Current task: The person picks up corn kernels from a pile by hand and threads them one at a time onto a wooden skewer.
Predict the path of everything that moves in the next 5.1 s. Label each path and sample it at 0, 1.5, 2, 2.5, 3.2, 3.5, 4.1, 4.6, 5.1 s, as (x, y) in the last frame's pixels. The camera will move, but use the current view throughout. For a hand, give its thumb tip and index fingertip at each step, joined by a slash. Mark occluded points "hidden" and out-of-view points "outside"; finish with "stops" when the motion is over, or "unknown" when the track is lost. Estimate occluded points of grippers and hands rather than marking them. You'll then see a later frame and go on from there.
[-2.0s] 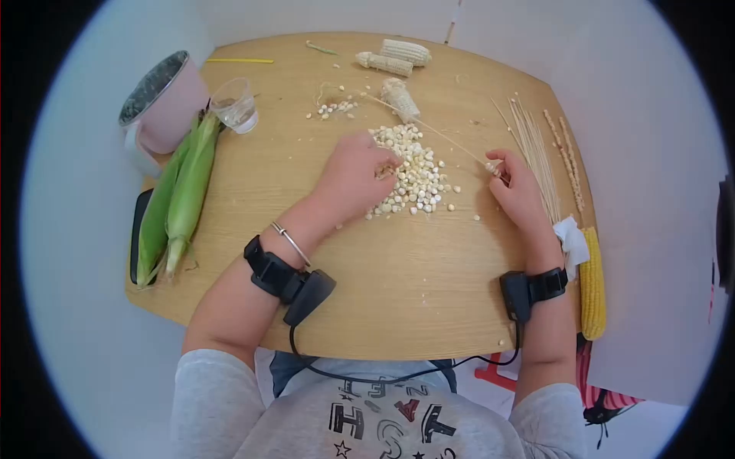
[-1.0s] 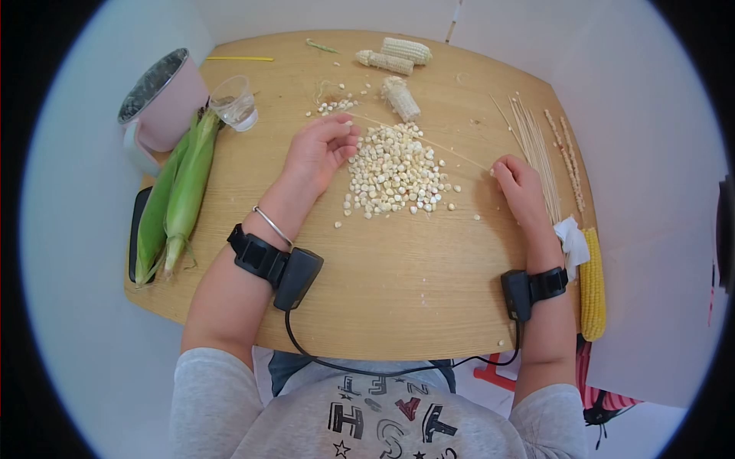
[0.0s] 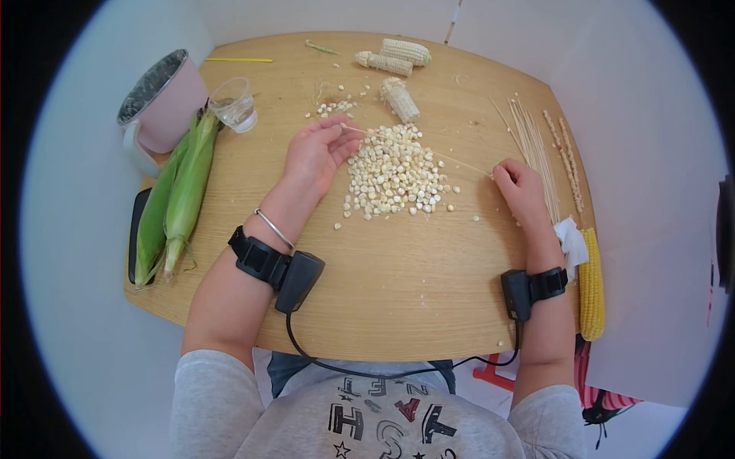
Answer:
wooden skewer with threaded kernels: (420, 149) (422, 147) (424, 147) (426, 147) (427, 147) (425, 146) (421, 145) (419, 140) (409, 136)

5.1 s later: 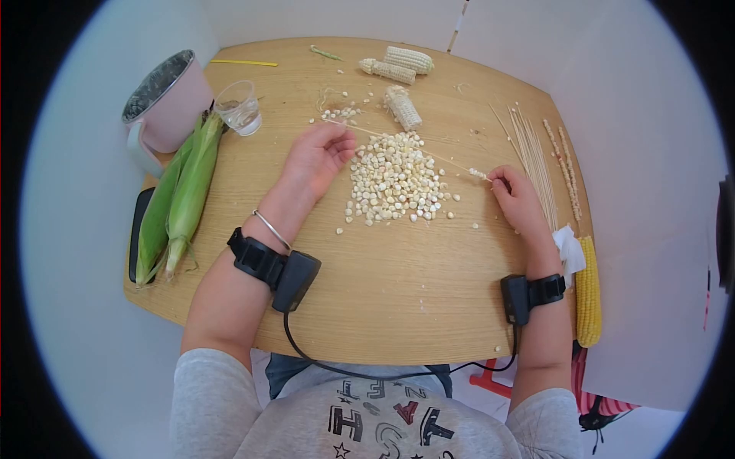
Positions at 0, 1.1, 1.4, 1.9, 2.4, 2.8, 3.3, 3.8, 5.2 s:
wooden skewer with threaded kernels: (408, 145) (353, 148) (354, 150) (356, 157) (407, 117) (408, 127) stops
left hand: (338, 124)/(340, 124) (419, 184)/(419, 179) (422, 188)/(422, 183) (425, 189)/(425, 186) (382, 149)/(382, 148) (396, 185)/(402, 175) (397, 173)/(392, 171) (395, 173)/(393, 166) (350, 133)/(355, 128)
right hand: (497, 181)/(494, 178) (449, 200)/(446, 194) (443, 205)/(447, 197) (442, 207)/(445, 198) (482, 179)/(479, 174) (485, 176)/(484, 172) stops

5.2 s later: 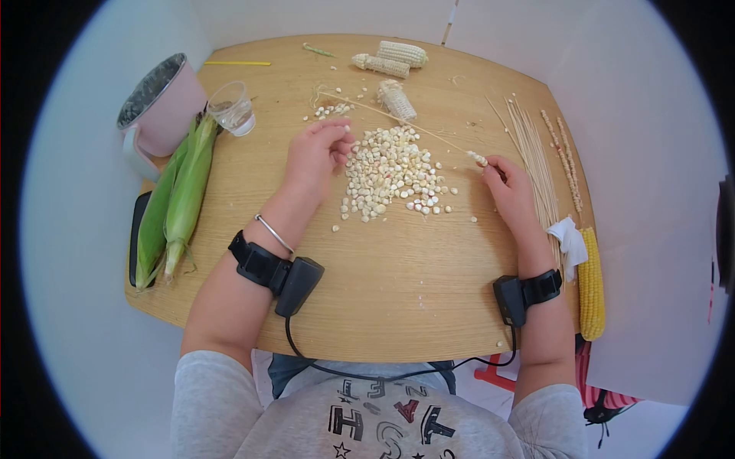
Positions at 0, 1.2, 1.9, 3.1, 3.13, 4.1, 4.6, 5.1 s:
wooden skewer with threaded kernels: (405, 122) (414, 144) (413, 143) (420, 146) (418, 145) (406, 136) (359, 138) (344, 149)
white corn kernel: (347, 129) (329, 122) (329, 123) (339, 129) (337, 126) (379, 145) (406, 159) (423, 179)
left hand: (344, 130)/(349, 124) (325, 124)/(331, 117) (324, 123)/(332, 116) (333, 127)/(339, 120) (332, 126)/(339, 120) (333, 115)/(339, 119) (402, 158)/(404, 162) (423, 187)/(422, 185)

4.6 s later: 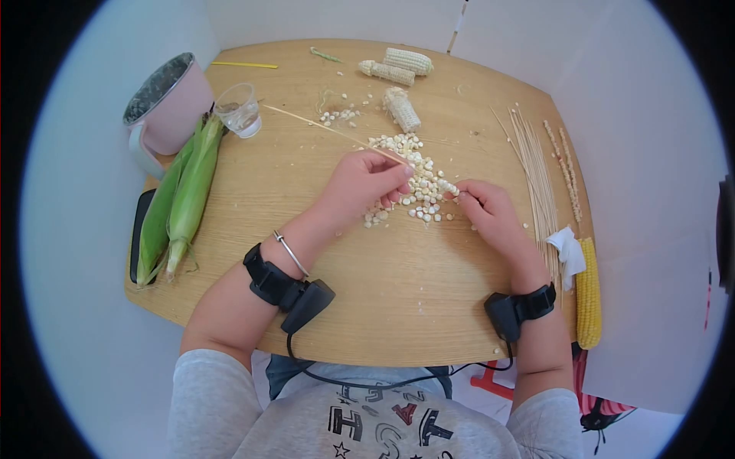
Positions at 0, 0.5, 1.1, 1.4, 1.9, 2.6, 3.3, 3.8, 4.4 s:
wooden skewer with threaded kernels: (364, 145) (350, 155) (376, 140) (392, 129) (396, 133) (402, 139) (413, 149) stops
white corn kernel: (410, 168) (426, 188) hidden hidden hidden hidden hidden hidden hidden
white corn kernel: hidden hidden hidden hidden hidden (349, 134) (335, 130) stops
left hand: (407, 166)/(408, 170) (425, 195)/(425, 193) (409, 179)/(409, 172) (380, 171)/(387, 168) (386, 188)/(390, 180) (344, 136)/(347, 129) (333, 131)/(336, 124) (328, 128)/(333, 124) (324, 127)/(328, 124)
right hand: (464, 196)/(454, 195) (451, 204)/(442, 201) (468, 189)/(461, 187) (478, 183)/(471, 182) unknown

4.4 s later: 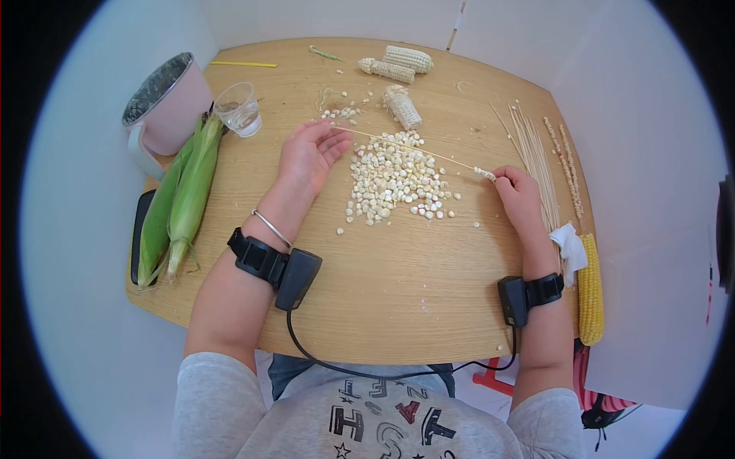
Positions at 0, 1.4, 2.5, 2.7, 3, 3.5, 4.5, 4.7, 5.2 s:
wooden skewer with threaded kernels: (416, 148) (415, 148) (415, 148) (415, 148) (415, 147) (415, 146) (414, 144) (411, 143) (374, 146)
white corn kernel: (333, 126) (333, 125) (332, 125) (333, 125) (335, 124) (337, 123) (342, 122) (358, 130) (404, 156)
right hand: (500, 179)/(494, 177) (499, 180)/(492, 178) (499, 180)/(493, 177) (499, 180)/(493, 178) (500, 180)/(492, 178) (499, 180)/(490, 179) (500, 179)/(491, 178) (497, 180)/(489, 178) (470, 187)/(465, 183)

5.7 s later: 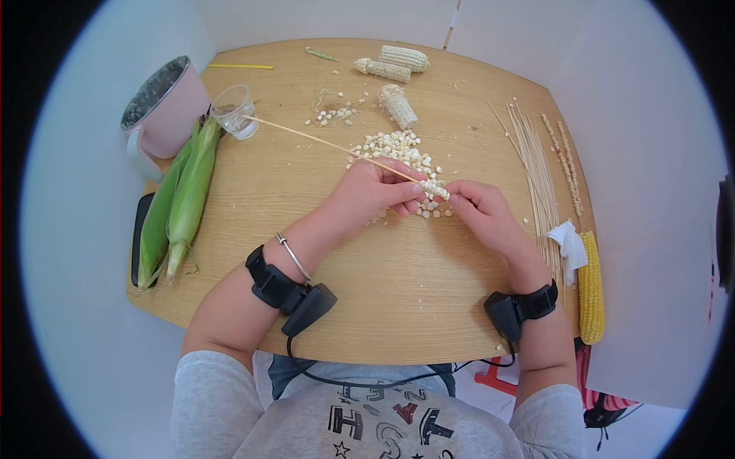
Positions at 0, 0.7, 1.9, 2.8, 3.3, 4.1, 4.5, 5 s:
wooden skewer with threaded kernels: (350, 151) (398, 131) (395, 138) (395, 138) (396, 139) (407, 143) stops
left hand: (420, 189)/(424, 181) (381, 173)/(384, 162) (374, 172)/(377, 164) (367, 153)/(360, 168) (373, 190)/(378, 182) (324, 127)/(331, 125) (317, 125)/(329, 120) (318, 125)/(328, 121)
right hand: (450, 199)/(441, 197) (481, 175)/(473, 175) (480, 178)/(473, 177) (479, 177)/(473, 177) (480, 177)/(475, 176) (493, 177)/(485, 177) (498, 178)/(490, 178) (499, 179)/(493, 180)

